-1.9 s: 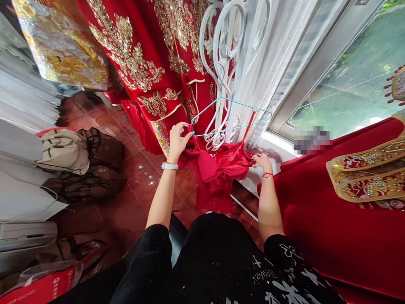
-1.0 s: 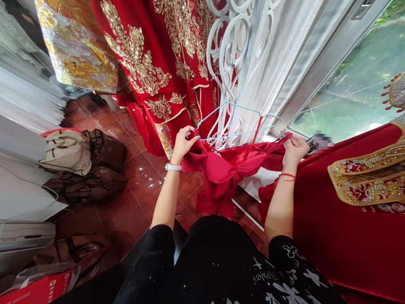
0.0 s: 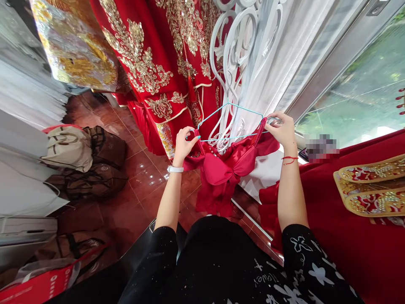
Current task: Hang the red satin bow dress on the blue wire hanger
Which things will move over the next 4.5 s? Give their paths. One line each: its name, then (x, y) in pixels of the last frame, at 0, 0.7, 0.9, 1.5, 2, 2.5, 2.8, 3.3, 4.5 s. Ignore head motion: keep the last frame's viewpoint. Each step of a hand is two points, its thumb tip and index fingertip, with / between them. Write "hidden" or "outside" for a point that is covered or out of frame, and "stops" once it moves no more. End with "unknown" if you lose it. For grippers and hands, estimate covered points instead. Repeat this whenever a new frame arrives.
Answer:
red satin bow dress: (225, 170) (218, 171) (218, 172) (217, 171) (216, 173) (218, 168) (222, 168) (222, 166) (225, 167)
left hand: (198, 137)/(195, 132) (191, 149)/(177, 131) (191, 150)/(182, 136) (185, 144)/(182, 144) (197, 134)/(193, 132) (203, 129)/(198, 128) (207, 131)/(200, 124) (219, 129)/(218, 113) (263, 128)/(260, 127)
right hand: (263, 124)/(266, 118) (222, 146)/(222, 142) (199, 145)/(201, 134) (195, 143)/(197, 139) (196, 142)/(199, 140) (222, 142)/(219, 139) (269, 147)/(281, 137) unknown

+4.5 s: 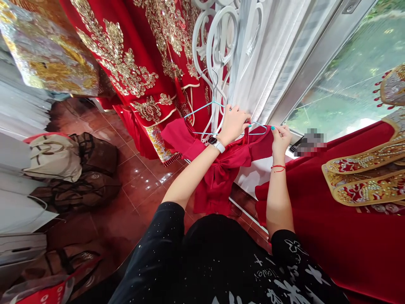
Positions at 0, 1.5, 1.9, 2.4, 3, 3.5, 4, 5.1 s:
left hand: (252, 126)/(250, 125) (245, 122)/(247, 123) (242, 120)/(250, 115) (186, 126)/(179, 120) (190, 129)/(181, 127) (193, 129)/(184, 127) (191, 132)/(184, 130) (179, 130)/(177, 121)
right hand: (273, 126)/(269, 127) (253, 113)/(250, 117) (251, 125)/(249, 124) (241, 130)/(246, 119) (241, 133)/(250, 112) (241, 128)/(245, 110) (250, 129)/(245, 114) (251, 125)/(249, 120)

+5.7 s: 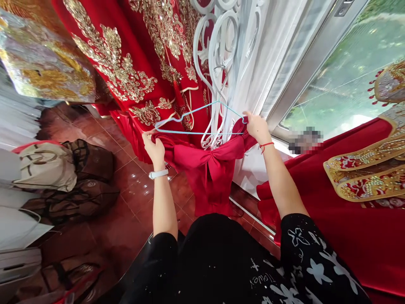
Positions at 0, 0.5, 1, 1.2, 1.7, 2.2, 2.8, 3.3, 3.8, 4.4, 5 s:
red satin bow dress: (211, 165) (209, 173) (213, 176) (214, 178) (216, 185) (216, 197) (209, 189) (209, 183) (207, 182) (213, 183) (218, 182)
blue wire hanger: (209, 120) (214, 125) (214, 125) (214, 125) (214, 125) (214, 125) (214, 125) (217, 124) (222, 127) (227, 127) (226, 126)
left hand: (157, 142)/(156, 135) (171, 152)/(173, 148) (169, 155)/(173, 156) (176, 158)/(177, 162) (185, 159)/(179, 166) (188, 161)/(184, 166) (181, 163)/(178, 158) (175, 155)/(169, 152) (176, 140)/(173, 138) (191, 138)/(191, 136) (188, 139)/(190, 139)
right hand: (250, 124)/(244, 115) (243, 135)/(235, 131) (248, 148)/(245, 145) (251, 150)/(246, 147) (255, 156)/(250, 156) (245, 167)/(245, 169) (220, 132)/(219, 135) (227, 134)/(230, 130) (229, 134)/(233, 131) (230, 135)/(235, 132) (260, 141)/(268, 133)

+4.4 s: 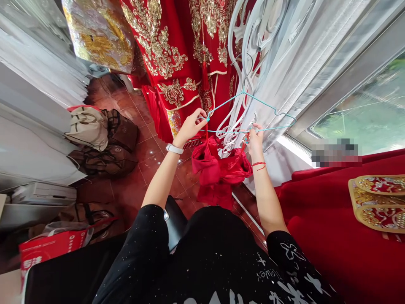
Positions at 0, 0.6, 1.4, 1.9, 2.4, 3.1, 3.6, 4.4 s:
red satin bow dress: (219, 171) (224, 171) (232, 174) (234, 169) (228, 168) (228, 167) (225, 172) (223, 167)
left hand: (208, 123)/(208, 121) (205, 123)/(206, 123) (201, 124)/(204, 123) (205, 125)/(207, 126) (206, 124)/(207, 124) (205, 149)/(198, 139) (200, 172)/(201, 172) (189, 133)/(190, 135)
right hand: (248, 128)/(253, 126) (278, 140)/(290, 134) (307, 140)/(354, 115) (301, 121)/(334, 84) unknown

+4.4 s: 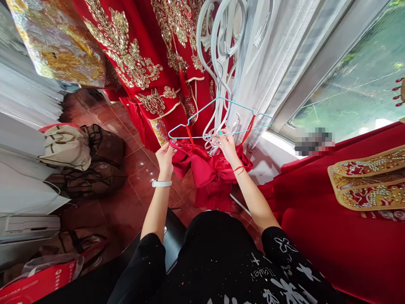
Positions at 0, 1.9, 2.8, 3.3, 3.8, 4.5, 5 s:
red satin bow dress: (214, 171) (218, 168) (231, 173) (231, 162) (230, 163) (218, 162) (215, 161)
blue wire hanger: (220, 119) (225, 116) (233, 120) (233, 117) (230, 117) (218, 116) (218, 116)
left hand: (175, 141)/(176, 143) (192, 130)/(191, 128) (196, 134)/(195, 133) (196, 134)/(195, 133) (195, 134)/(195, 133) (189, 142)/(176, 124) (183, 146)/(181, 142)

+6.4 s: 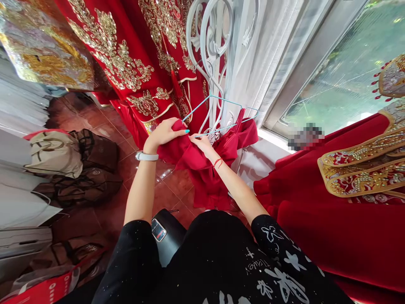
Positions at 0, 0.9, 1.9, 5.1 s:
left hand: (189, 131)/(184, 129) (194, 125)/(190, 111) (241, 125)/(241, 127) (200, 162)/(187, 145)
right hand: (186, 136)/(189, 141) (252, 128)/(252, 124) (272, 116)/(269, 117) (240, 157)/(242, 148)

